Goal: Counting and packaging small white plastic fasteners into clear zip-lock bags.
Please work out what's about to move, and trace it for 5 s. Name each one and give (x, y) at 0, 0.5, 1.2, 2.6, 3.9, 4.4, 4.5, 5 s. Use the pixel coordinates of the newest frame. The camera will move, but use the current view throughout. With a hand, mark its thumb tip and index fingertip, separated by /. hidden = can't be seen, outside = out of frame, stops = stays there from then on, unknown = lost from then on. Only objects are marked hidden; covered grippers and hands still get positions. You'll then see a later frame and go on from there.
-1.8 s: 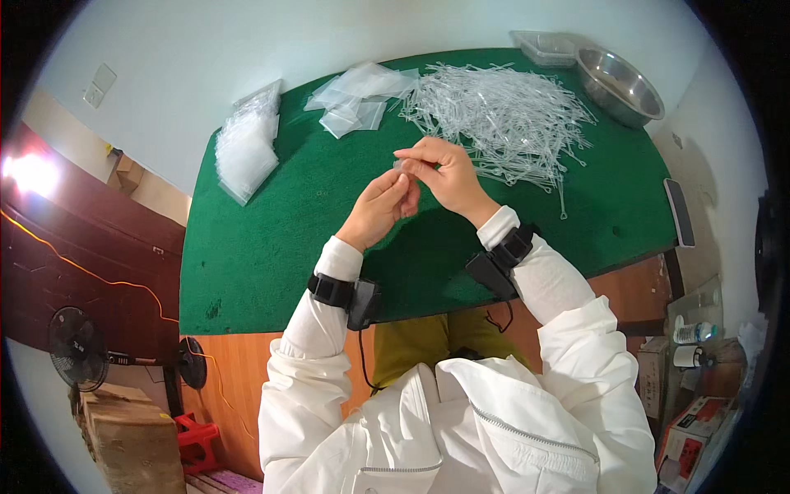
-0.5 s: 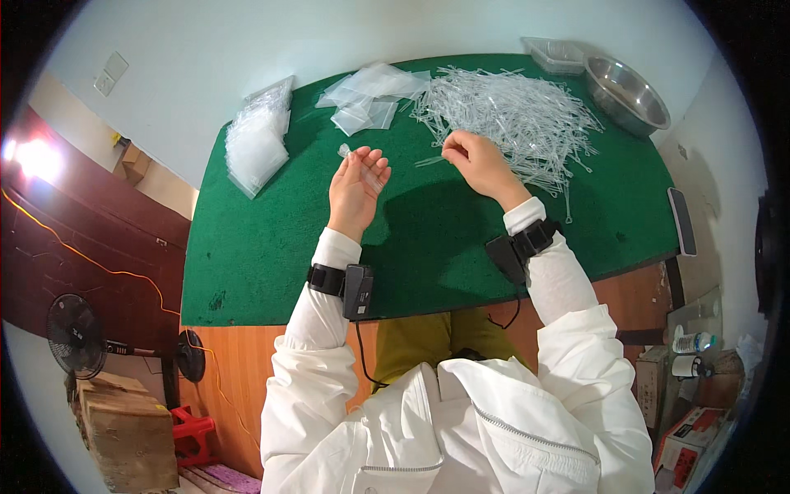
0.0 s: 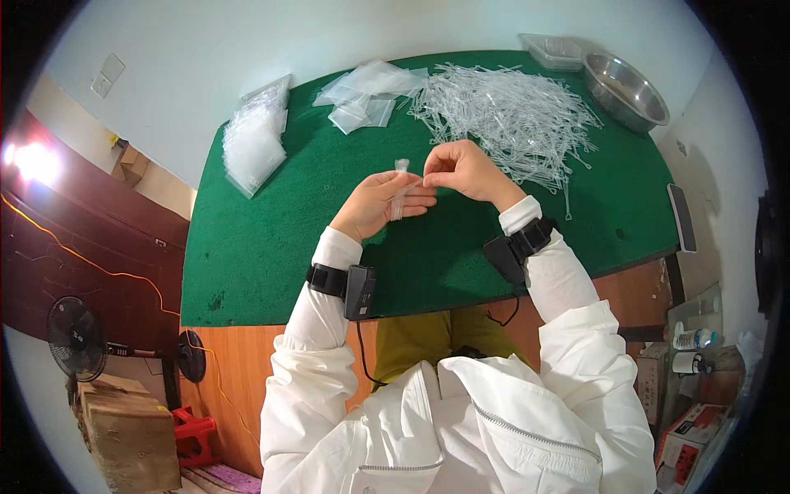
bundle of white plastic fasteners: (399, 190) (409, 199) (347, 162) (353, 167) (374, 185) (372, 194) (375, 190) (384, 207)
single white plastic fastener: hidden hidden hidden hidden (380, 175) (378, 192) hidden hidden
left hand: (403, 171)/(422, 180) (415, 185)/(433, 194) (345, 150)/(357, 153) (351, 153)/(362, 159) (362, 176)/(384, 171) (369, 185)/(389, 184) (377, 184)/(393, 185) (429, 196)/(436, 196)
right hand: (430, 179)/(428, 178) (425, 167)/(419, 160) (461, 142)/(461, 137) (466, 167)/(469, 166) (398, 189)/(401, 194) (393, 197)/(396, 198) (402, 183)/(402, 176) (431, 196)/(416, 181)

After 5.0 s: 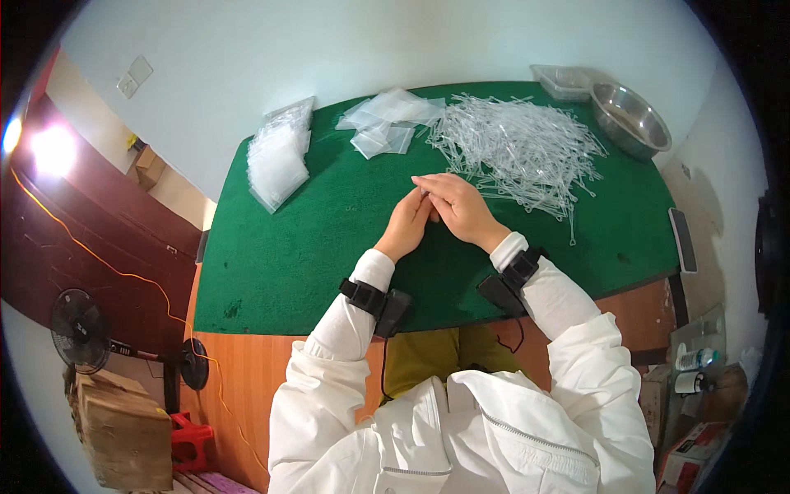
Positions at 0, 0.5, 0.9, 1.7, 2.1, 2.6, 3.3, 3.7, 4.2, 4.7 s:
bundle of white plastic fasteners: (385, 207) (393, 222) (411, 220) (409, 240) (408, 240) (409, 240) (429, 239) (430, 240) (433, 241) (458, 250)
clear zip-lock bag: (370, 141) (370, 141) (431, 189) (439, 207) (445, 213) (513, 276) (512, 283) (510, 286) (512, 280) (505, 262)
left hand: (430, 196)/(437, 196) (396, 211)/(407, 217) (414, 211)/(426, 217) (414, 233)/(424, 237) (413, 233)/(423, 236) (412, 231)/(421, 234) (433, 232)/(443, 235) unknown
right hand: (432, 196)/(417, 181) (443, 192)/(445, 185) (457, 195)/(458, 193) (446, 214)/(459, 209) (456, 214)/(464, 210) (534, 270)/(536, 261) (498, 296)/(487, 253) (498, 298)/(489, 257) (496, 290)/(492, 249) (487, 273)/(488, 230)

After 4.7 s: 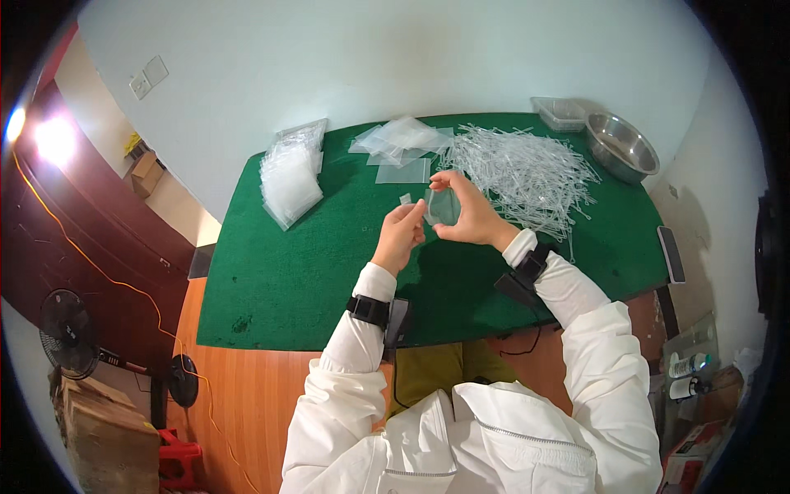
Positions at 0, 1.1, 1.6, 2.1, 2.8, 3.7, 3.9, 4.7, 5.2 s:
bundle of white plastic fasteners: (407, 207) (399, 207) (408, 212) (419, 211) (408, 207) (407, 205) (394, 199) (415, 207) (429, 212)
clear zip-lock bag: (443, 207) (417, 209) (421, 208) (429, 208) (428, 208) (434, 216) (437, 212) (435, 216) (446, 228)
left hand: (418, 203)/(424, 209) (421, 209)/(424, 217) (431, 221)/(429, 224) (430, 214)/(424, 220) (415, 207)/(405, 215) (425, 209)/(422, 214) (407, 199)/(411, 206) (412, 198)/(425, 202) (432, 210)/(438, 217)
right hand: (439, 227)/(434, 182) (430, 213)/(428, 220) (433, 206)/(432, 216) (433, 208)/(438, 218) (442, 217)/(450, 216) (428, 233)/(433, 186) (430, 228)/(435, 185) (429, 229)/(434, 191) (430, 218)/(428, 177)

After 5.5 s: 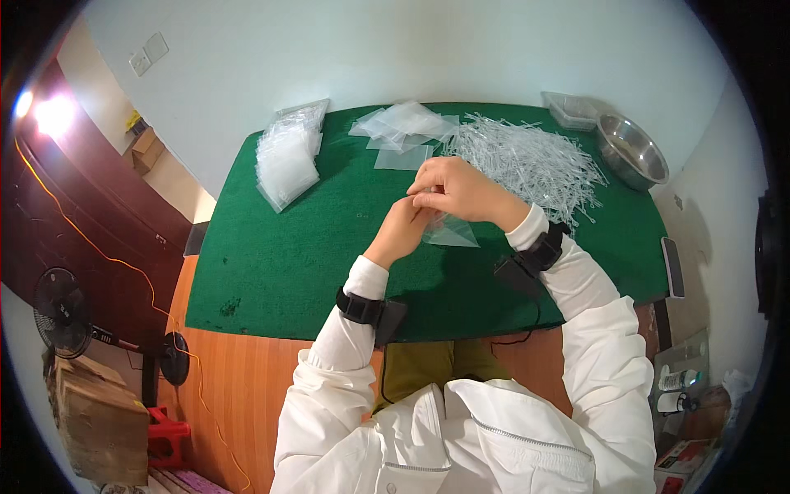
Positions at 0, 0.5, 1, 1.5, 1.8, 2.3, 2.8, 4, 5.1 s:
bundle of white plastic fasteners: (436, 220) (436, 211) (423, 192) (429, 198) (429, 203) (437, 208) (431, 212) (445, 203) (444, 218)
clear zip-lock bag: (449, 227) (445, 219) (424, 192) (427, 199) (427, 203) (435, 203) (426, 203) (446, 193) (437, 210)
left hand: (432, 204)/(439, 209) (435, 209)/(441, 200) (409, 179)/(412, 165) (410, 179)/(404, 156) (414, 182)/(409, 161) (417, 187)/(426, 181) (399, 183)/(416, 183) (395, 176)/(410, 173) (430, 204)/(430, 209)
right hand: (422, 200)/(415, 189) (434, 188)/(435, 183) (428, 173)/(427, 165) (445, 173)/(438, 172) (437, 181)/(433, 183) (445, 174)/(440, 175) (444, 200)/(445, 209) (462, 183)/(443, 182) (449, 197)/(445, 204)

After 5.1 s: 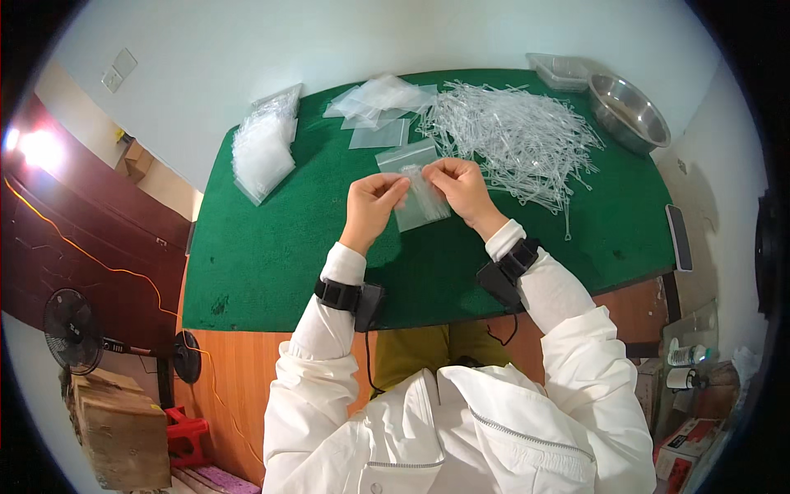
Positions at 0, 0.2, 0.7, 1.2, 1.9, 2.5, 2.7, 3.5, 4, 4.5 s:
bundle of white plastic fasteners: (422, 193) (421, 196) (420, 199) (427, 214) (432, 211) (422, 222) (426, 219) (431, 213) (435, 208) (426, 219)
clear zip-lock bag: (415, 185) (414, 188) (415, 190) (425, 209) (427, 208) (420, 217) (423, 213) (428, 211) (431, 201) (424, 216)
left hand: (406, 179)/(407, 184) (410, 181)/(414, 187) (391, 169)/(399, 171) (403, 176)/(407, 177) (401, 175)/(408, 180) (409, 183)/(408, 181) (404, 182)/(404, 179) (405, 181)/(403, 178) (401, 178)/(400, 175) (411, 184)/(407, 185)
right hand: (426, 170)/(422, 177) (425, 167)/(424, 175) (424, 167)/(428, 175) (425, 169)/(425, 173) (435, 166)/(437, 168) (422, 178)/(424, 177) (428, 171)/(430, 170) (418, 177)/(414, 167) (439, 164)/(443, 165) (419, 178)/(423, 181)

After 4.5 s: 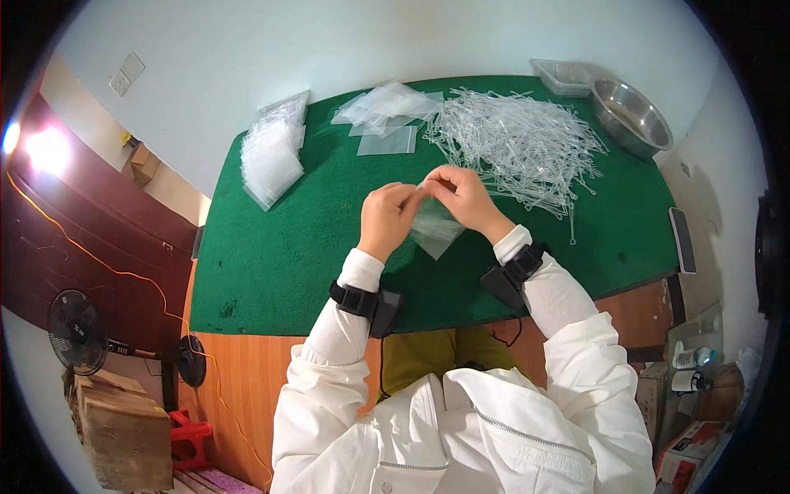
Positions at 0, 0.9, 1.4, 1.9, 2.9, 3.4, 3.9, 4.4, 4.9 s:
bundle of white plastic fasteners: (434, 227) (423, 182) (420, 180) (313, 180) (284, 177) hidden hidden hidden hidden
clear zip-lock bag: (433, 224) (414, 177) (409, 179) (305, 179) (274, 174) stops
clear zip-lock bag: (386, 141) (386, 141) (386, 141) (386, 141) (386, 141) (386, 141) (397, 158) (388, 170) (386, 170)
left hand: (421, 193)/(416, 194) (388, 171)/(392, 181) (372, 168)/(382, 176) (286, 185)/(286, 189) (282, 205)/(253, 193) (274, 193)/(248, 191) (262, 186)/(236, 189) (392, 200)/(368, 163) (437, 196)/(422, 167)
right hand: (428, 187)/(432, 190) (440, 167)/(439, 182) (442, 159)/(439, 173) (330, 163)/(333, 167) (290, 179)/(301, 142) (319, 203)/(323, 162) (399, 197)/(417, 157) (421, 186)/(432, 144) (500, 182)/(519, 148)

